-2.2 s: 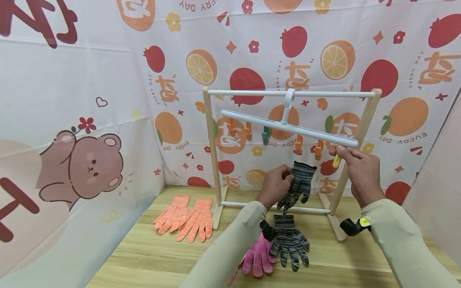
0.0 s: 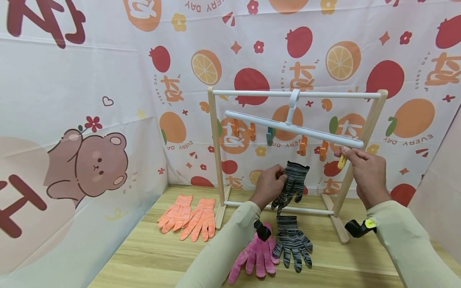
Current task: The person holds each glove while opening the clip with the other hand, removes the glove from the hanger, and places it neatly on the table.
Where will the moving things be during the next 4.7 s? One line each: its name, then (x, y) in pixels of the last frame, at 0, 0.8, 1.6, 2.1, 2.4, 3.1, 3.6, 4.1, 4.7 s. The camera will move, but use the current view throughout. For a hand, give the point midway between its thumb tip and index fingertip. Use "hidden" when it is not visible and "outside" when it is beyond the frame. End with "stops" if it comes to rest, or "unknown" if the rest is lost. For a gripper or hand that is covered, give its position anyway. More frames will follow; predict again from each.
black and gray striped glove: (292, 184) (290, 185) (288, 186) (285, 187) (283, 187) (280, 187) (277, 188) (275, 189) (271, 189)
left hand: (276, 176) (274, 177) (271, 178) (269, 178) (267, 178) (264, 178) (261, 179) (259, 179) (255, 178)

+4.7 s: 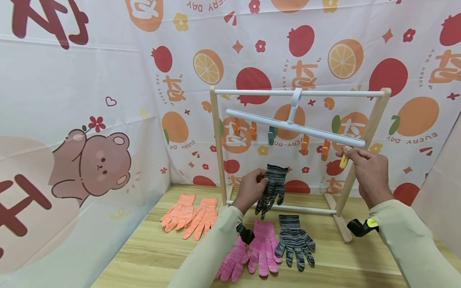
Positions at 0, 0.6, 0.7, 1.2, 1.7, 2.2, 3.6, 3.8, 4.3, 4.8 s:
black and gray striped glove: (273, 188) (270, 188) (269, 189) (267, 188) (263, 188) (260, 189) (252, 190) (250, 190) (246, 190) (241, 192)
left hand: (257, 177) (253, 179) (253, 179) (251, 179) (247, 180) (245, 180) (236, 181) (234, 181) (230, 181) (224, 182)

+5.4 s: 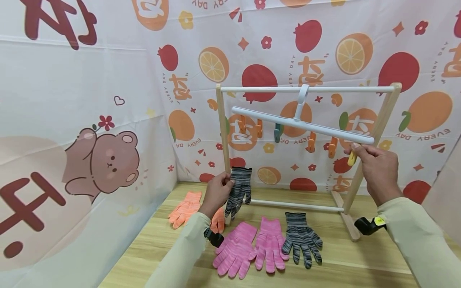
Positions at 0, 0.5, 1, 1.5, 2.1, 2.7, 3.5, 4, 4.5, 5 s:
black and gray striped glove: (240, 190) (235, 191) (231, 191) (227, 192) (224, 195) (218, 195) (214, 198) (208, 202) (203, 204) (201, 209)
left hand: (222, 181) (217, 182) (212, 184) (209, 185) (204, 187) (200, 187) (195, 189) (189, 192) (184, 194) (182, 200)

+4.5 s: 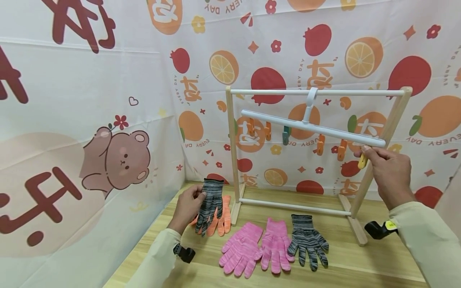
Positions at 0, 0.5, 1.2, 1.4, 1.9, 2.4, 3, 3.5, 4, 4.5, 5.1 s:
black and gray striped glove: (211, 203) (208, 207) (207, 213) (208, 215) (209, 220) (204, 226) (203, 231) (202, 237) (199, 239) (196, 239) (192, 239)
left hand: (193, 193) (190, 198) (189, 205) (189, 206) (190, 212) (185, 216) (185, 221) (182, 227) (179, 227) (175, 226) (172, 230)

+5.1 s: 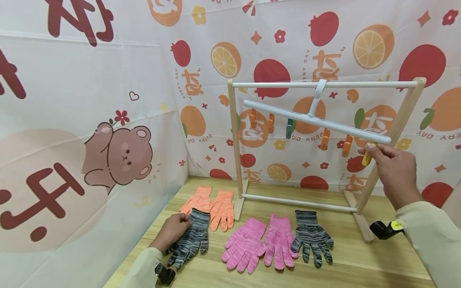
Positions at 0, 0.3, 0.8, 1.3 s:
left hand: (175, 226) (176, 225) (183, 207) (222, 193)

